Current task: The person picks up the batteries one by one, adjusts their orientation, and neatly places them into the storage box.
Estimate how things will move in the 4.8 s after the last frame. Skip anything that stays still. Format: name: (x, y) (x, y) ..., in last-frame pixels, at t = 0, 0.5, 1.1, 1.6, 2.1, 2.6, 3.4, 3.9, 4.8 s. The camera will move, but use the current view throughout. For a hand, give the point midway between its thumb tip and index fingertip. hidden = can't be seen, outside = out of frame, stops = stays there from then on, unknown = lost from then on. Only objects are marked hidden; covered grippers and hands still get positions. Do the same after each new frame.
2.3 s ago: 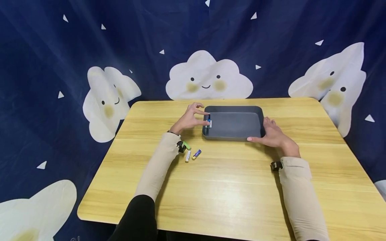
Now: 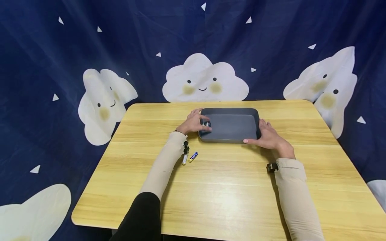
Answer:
slim white battery: (175, 153) (175, 153) (175, 153) (175, 153) (175, 153) (175, 153) (184, 137) (193, 129) (208, 124)
left hand: (209, 125) (200, 116) (178, 135) (175, 151) (174, 155) (175, 155) (183, 138) (192, 130) (208, 126)

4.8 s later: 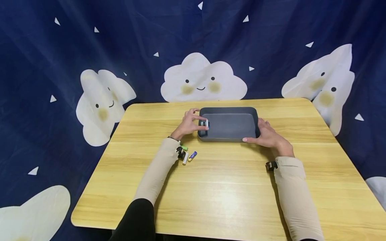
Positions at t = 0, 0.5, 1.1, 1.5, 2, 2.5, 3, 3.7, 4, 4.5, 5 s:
left hand: (206, 125) (209, 126) (209, 126) (209, 127) (210, 127) (205, 121) (190, 124) (176, 145) (178, 150) stops

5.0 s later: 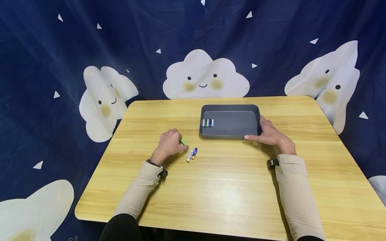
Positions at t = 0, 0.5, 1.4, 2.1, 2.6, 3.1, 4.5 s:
green battery: (183, 143) (189, 138) (200, 129) (208, 122) (213, 120) stops
left hand: (182, 148) (189, 139) (199, 129) (208, 123) (213, 122) stops

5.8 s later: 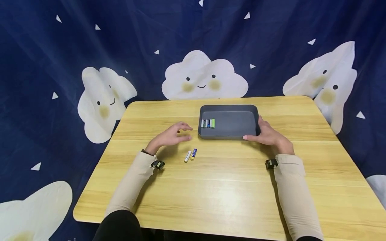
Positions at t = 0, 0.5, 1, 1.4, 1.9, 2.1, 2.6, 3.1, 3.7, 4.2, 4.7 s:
thick white battery: (188, 156) (188, 156) (188, 156) (188, 154) (190, 143) (193, 138) (199, 131) (204, 123) (209, 120) (213, 121) (215, 121)
left hand: (191, 134) (191, 150) (188, 158) (188, 156) (190, 145) (193, 140) (199, 132) (205, 124) (209, 121) (213, 122) (214, 123)

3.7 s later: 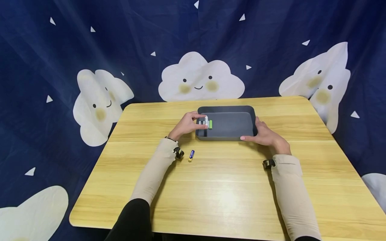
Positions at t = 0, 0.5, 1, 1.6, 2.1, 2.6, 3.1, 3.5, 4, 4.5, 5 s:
thick white battery: (206, 121) (210, 122) (212, 122) (214, 123) stops
left hand: (207, 122) (210, 123) (211, 124) (213, 125) (213, 125) (213, 124) (204, 120) (194, 129) (191, 151) (192, 160) (191, 158)

